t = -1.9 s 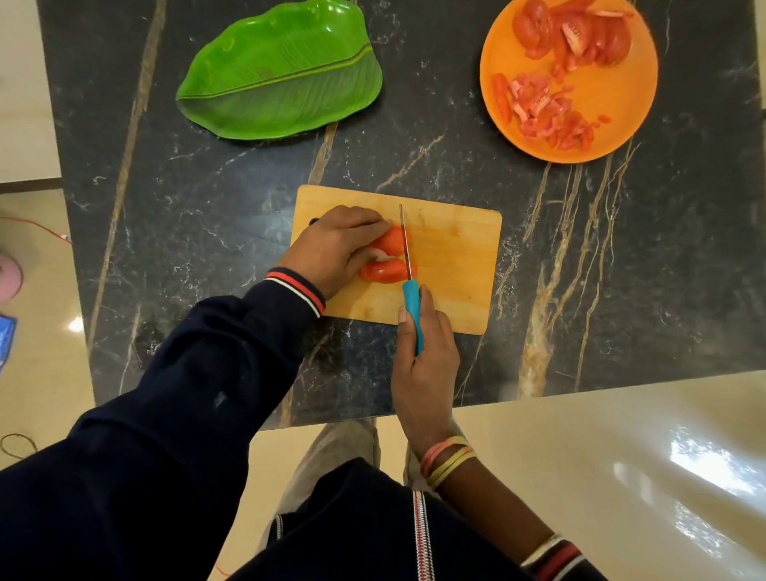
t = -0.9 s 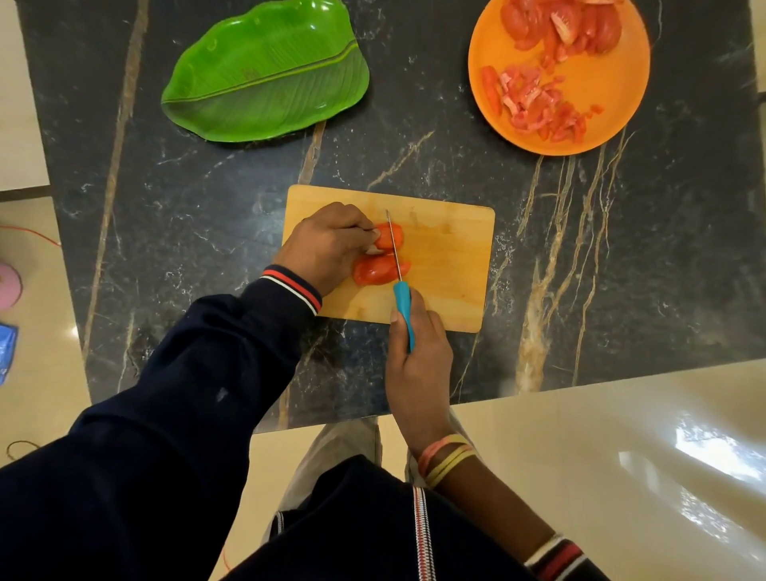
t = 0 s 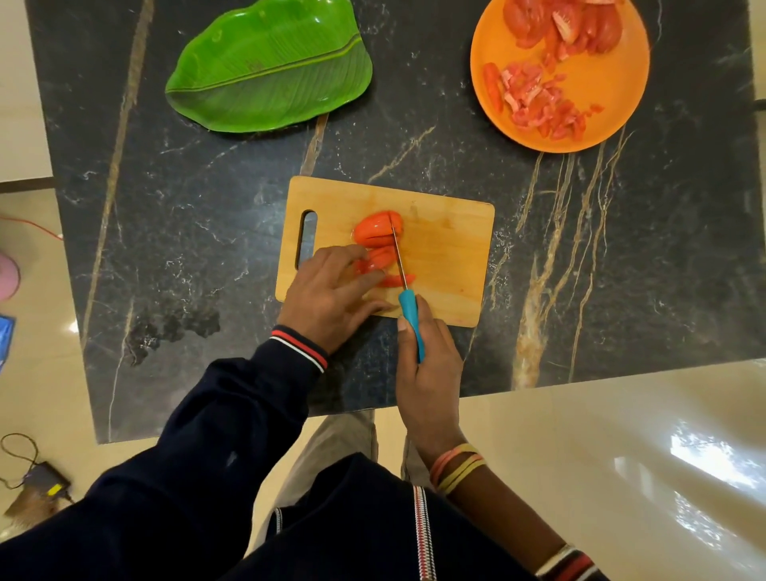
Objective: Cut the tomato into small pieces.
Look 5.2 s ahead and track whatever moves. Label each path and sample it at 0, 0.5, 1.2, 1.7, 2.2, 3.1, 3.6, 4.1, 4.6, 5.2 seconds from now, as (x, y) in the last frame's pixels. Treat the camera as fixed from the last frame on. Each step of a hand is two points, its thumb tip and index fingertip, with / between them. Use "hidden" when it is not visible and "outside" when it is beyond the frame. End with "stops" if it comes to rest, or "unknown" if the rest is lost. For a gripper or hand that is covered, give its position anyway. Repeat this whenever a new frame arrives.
blue-handled knife: (406, 290) (420, 294) (419, 323) (413, 328) (403, 332) (386, 319) (389, 333) (392, 335) (377, 319) (375, 306)
left hand: (387, 295)/(378, 268) (378, 271)/(374, 265) (380, 283)/(365, 255) (362, 275)/(365, 256) (365, 274)/(368, 261) (366, 272)/(368, 268) (366, 269)/(366, 266) (363, 272)/(361, 261) (351, 270)/(357, 266) (350, 269)/(355, 268)
right hand: (407, 321)/(421, 292) (420, 325)/(435, 295) (420, 352)/(426, 328) (414, 357)/(419, 331) (401, 362)/(414, 334) (381, 349)/(399, 322) (383, 363)/(399, 335) (387, 367)/(404, 339) (372, 350)/(393, 321) (369, 337)/(389, 310)

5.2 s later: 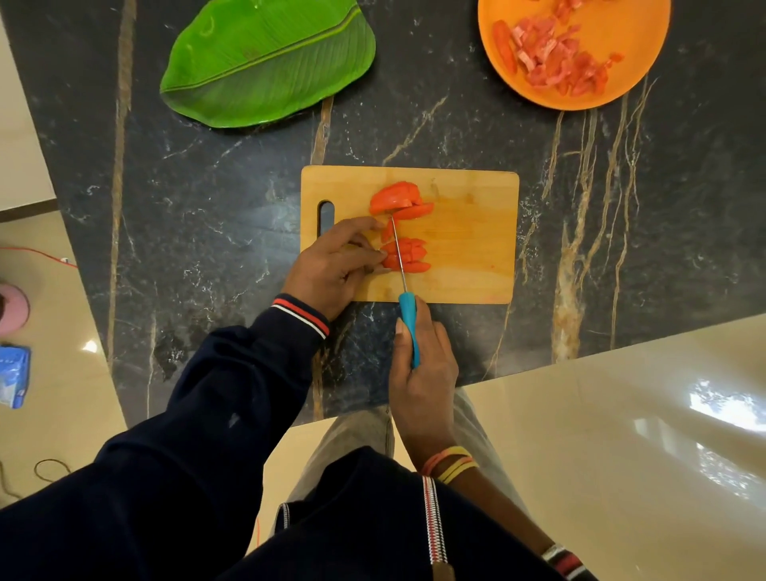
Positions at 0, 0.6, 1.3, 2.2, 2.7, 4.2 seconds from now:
blue-handled knife: (406, 292) (408, 292) (407, 294) (452, 266) (432, 266) (418, 267)
left hand: (374, 257)/(379, 255) (391, 265)/(388, 238) (377, 255)/(380, 247) (402, 216)/(378, 169) (388, 208)/(388, 185) (385, 205)/(385, 196)
right hand: (405, 325)/(420, 295) (406, 322)/(423, 292) (405, 322)/(420, 294) (450, 299)/(467, 269) (431, 299)/(446, 267) (420, 302)/(431, 266)

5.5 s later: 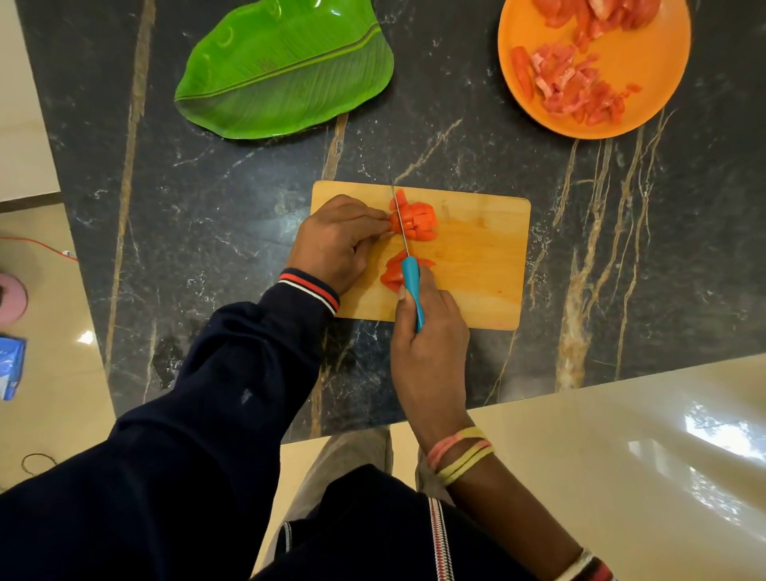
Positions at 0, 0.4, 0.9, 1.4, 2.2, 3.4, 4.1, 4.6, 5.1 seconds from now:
blue-handled knife: (409, 259) (416, 297) (411, 334) (405, 325) (402, 309) (437, 329) (427, 341) (417, 342) (433, 350)
left hand: (374, 226)/(387, 222) (379, 225)/(387, 221) (382, 279)/(383, 257) (386, 267)/(389, 258) (376, 269)/(388, 258) (394, 296)/(391, 281) (388, 293)/(384, 290) stops
right hand: (408, 292)/(424, 259) (415, 332)/(430, 299) (406, 367)/(424, 333) (402, 358)/(422, 325) (398, 343)/(417, 311) (435, 363)/(449, 333) (427, 372)/(436, 341) (416, 375)/(429, 343) (433, 384)/(444, 353)

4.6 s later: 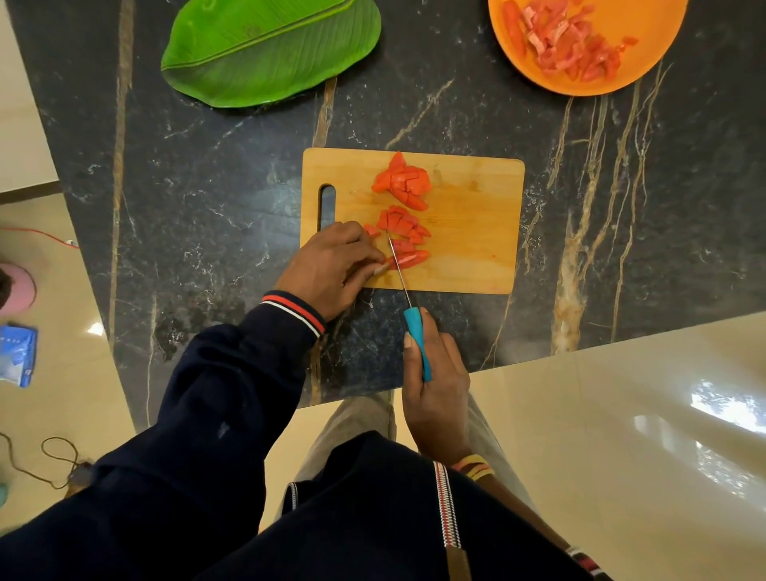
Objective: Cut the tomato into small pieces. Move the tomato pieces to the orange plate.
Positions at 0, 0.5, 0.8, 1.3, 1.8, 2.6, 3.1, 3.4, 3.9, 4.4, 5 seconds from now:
blue-handled knife: (412, 308) (428, 316) (421, 307) (423, 312) (453, 293) (483, 197) (559, 133) (585, 101) (598, 113) (629, 99) (632, 150)
wooden cutting board: (410, 220) (410, 220) (410, 220) (410, 220) (410, 220) (418, 222) (464, 162) (523, 110) (530, 123) (532, 128) (539, 96)
sliced tomato portion: (402, 182) (402, 182) (402, 182) (402, 182) (402, 182) (402, 182) (455, 115) (520, 58) (542, 63) (562, 31) (573, 0)
sliced tomato portion: (401, 237) (402, 236) (401, 233) (401, 234) (405, 234) (405, 234) (460, 178) (523, 124) (539, 133) (546, 131) (552, 94)
left hand: (382, 262)/(379, 259) (382, 261)/(379, 255) (381, 257)/(377, 254) (382, 253)/(379, 252) (361, 225)/(346, 225) (333, 193)/(312, 208) (362, 120)/(369, 133) (429, 48)/(427, 67) (449, 52)/(445, 75) (450, 59)/(451, 75) (451, 35)/(448, 58)
right hand: (411, 339)/(424, 309) (428, 348)/(439, 318) (419, 338)/(433, 311) (421, 342)/(435, 315) (460, 322)/(469, 290) (482, 230)/(493, 200) (559, 172)/(576, 132) (613, 122)/(604, 89) (626, 128)/(615, 101) (649, 113)/(643, 89) (663, 166)/(643, 134)

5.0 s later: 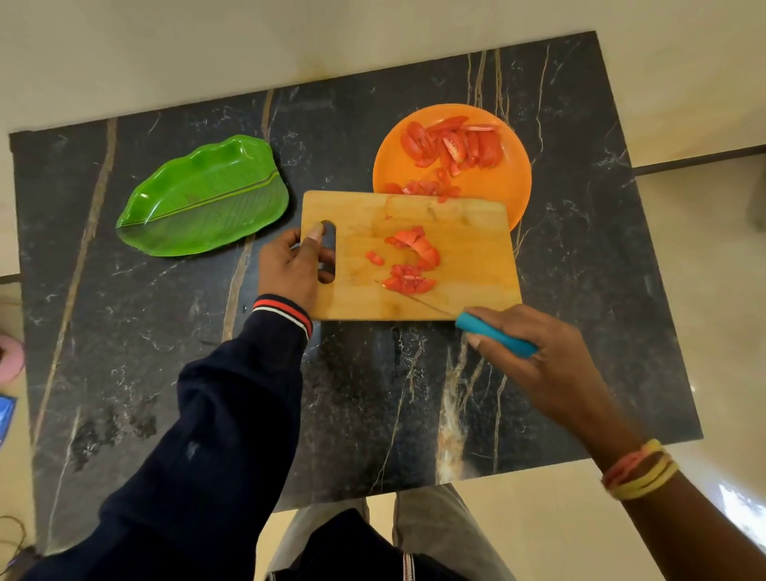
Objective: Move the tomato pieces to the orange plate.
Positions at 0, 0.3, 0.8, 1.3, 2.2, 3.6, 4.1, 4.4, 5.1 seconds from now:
blue-handled knife: (458, 319) (465, 300) (493, 263) (451, 298) (487, 258) (453, 303) (380, 356) (371, 354) (367, 353)
wooden cutting board: (409, 256) (418, 249) (410, 263) (413, 261) (402, 269) (337, 329) (311, 364) stops
sliced tomato portion: (410, 261) (421, 254) (456, 220) (478, 208) (469, 210) (458, 219) stops
left hand: (317, 225)/(325, 234) (328, 216)/(335, 223) (323, 228)/(330, 234) (327, 228)/(333, 237) (314, 232)/(322, 238) (241, 318)/(255, 319) (224, 357)/(231, 372) (230, 362)/(234, 376) (313, 356)/(286, 325)
right hand: (477, 337)/(471, 304) (482, 315)/(473, 287) (505, 275)/(506, 251) (470, 316)/(466, 285) (499, 275)/(507, 251) (464, 337)/(475, 310) (382, 385)/(400, 366) (367, 379)/(386, 367) (360, 370)/(392, 346)

